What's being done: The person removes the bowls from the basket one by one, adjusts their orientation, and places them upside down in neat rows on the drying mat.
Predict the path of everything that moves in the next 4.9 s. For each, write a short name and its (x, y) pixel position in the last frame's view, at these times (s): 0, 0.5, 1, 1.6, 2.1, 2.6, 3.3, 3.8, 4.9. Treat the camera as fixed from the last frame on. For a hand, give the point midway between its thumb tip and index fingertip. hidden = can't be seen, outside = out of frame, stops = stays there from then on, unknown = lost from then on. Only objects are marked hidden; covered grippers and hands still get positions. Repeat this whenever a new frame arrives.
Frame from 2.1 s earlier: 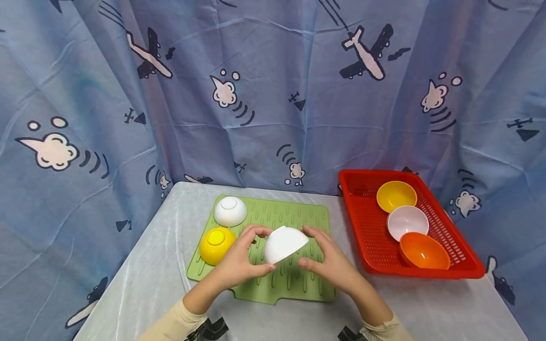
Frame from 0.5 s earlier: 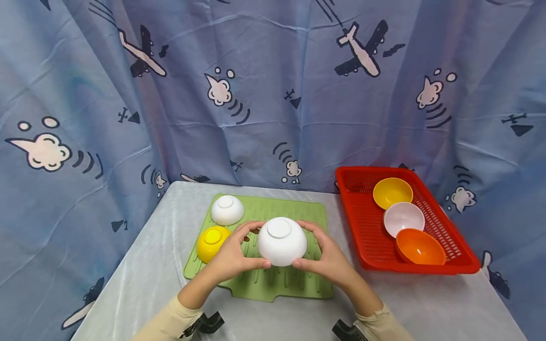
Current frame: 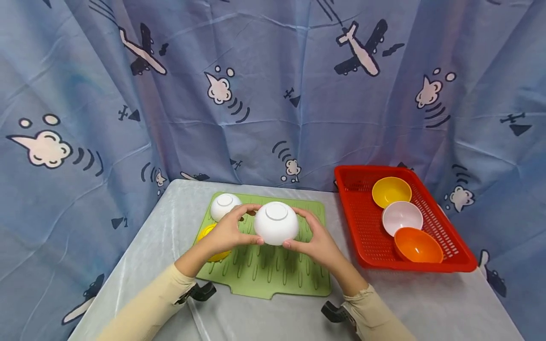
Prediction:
white bowl: (276, 223) (270, 201) (267, 199) (267, 204) (268, 209) stops
left hand: (273, 224) (269, 202) (268, 200) (267, 204) (267, 207) (267, 210) (277, 200) (281, 201) (281, 203)
right hand: (296, 225) (287, 204) (285, 200) (284, 206) (286, 210) (286, 211) (286, 211) (286, 211) (335, 205)

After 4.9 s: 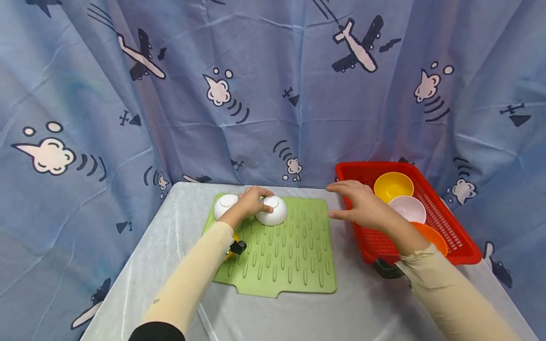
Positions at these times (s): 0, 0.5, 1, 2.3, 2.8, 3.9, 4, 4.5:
orange bowl: (428, 240) (428, 240) (419, 240) (415, 239) (412, 236) (383, 211) (379, 210) (347, 219)
right hand: (337, 202) (401, 225) (416, 238) (418, 240) (416, 236) (390, 209) (385, 209) (353, 217)

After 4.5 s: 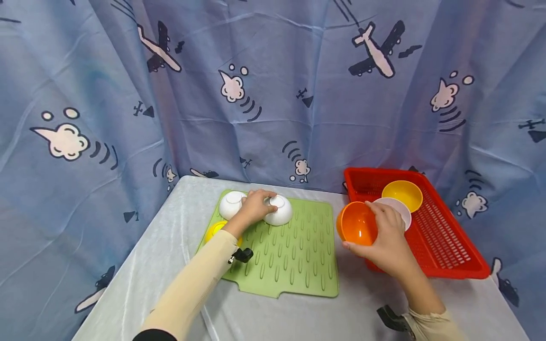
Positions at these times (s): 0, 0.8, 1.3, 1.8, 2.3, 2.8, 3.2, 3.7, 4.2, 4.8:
orange bowl: (357, 224) (317, 234) (312, 238) (307, 242) (304, 241) (295, 231) (297, 234) (297, 237) (289, 239) (273, 236)
left hand: (287, 200) (289, 214) (299, 243) (301, 244) (299, 242) (294, 237) (295, 241) (291, 236) (285, 238) (272, 233)
right hand: (363, 222) (322, 232) (316, 238) (311, 241) (310, 240) (323, 227) (318, 233) (317, 236) (307, 240) (290, 239)

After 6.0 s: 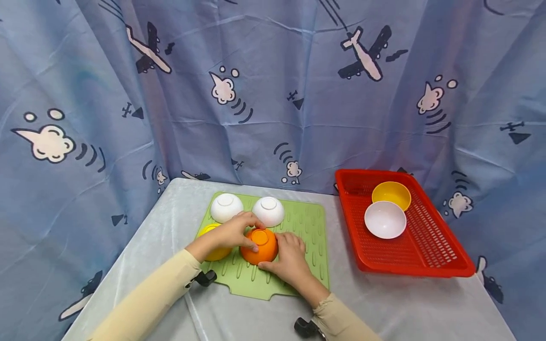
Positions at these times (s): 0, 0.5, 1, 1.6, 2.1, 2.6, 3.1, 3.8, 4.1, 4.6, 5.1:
pinkish white bowl: (385, 220) (385, 220) (385, 220) (385, 220) (385, 220) (385, 219) (383, 218) (380, 218) (377, 217) (383, 198) (377, 197)
right hand: (276, 248) (280, 248) (303, 251) (374, 225) (393, 212) (394, 213) (392, 213) (389, 217) (386, 218) (391, 199) (385, 198)

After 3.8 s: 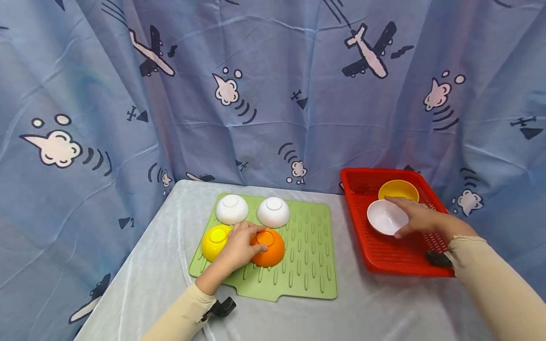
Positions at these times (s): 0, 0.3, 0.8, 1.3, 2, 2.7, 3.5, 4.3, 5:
pinkish white bowl: (387, 218) (385, 217) (391, 198) (384, 196) (335, 233) (315, 246) (304, 245) (306, 248) (303, 242)
left hand: (276, 238) (275, 237) (276, 238) (277, 239) (276, 238) (293, 238) (298, 243) (303, 254) (295, 241)
right hand: (397, 216) (393, 218) (398, 198) (392, 198) (344, 235) (324, 248) stops

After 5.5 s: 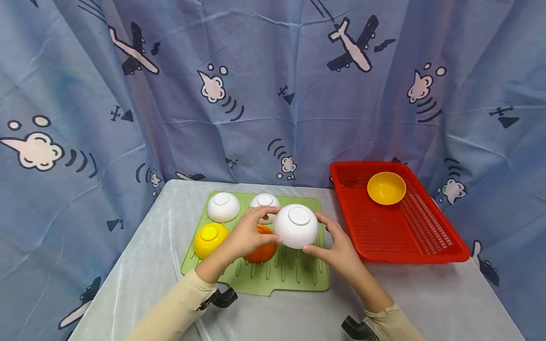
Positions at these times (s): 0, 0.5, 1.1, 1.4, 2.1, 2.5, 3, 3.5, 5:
pinkish white bowl: (296, 225) (297, 204) (303, 207) (304, 208) (301, 211) stops
left hand: (291, 224) (296, 201) (302, 203) (303, 205) (307, 204) (313, 202) stops
right hand: (316, 229) (316, 210) (322, 211) (322, 212) (321, 214) (320, 214) (320, 215) (316, 232) (395, 187)

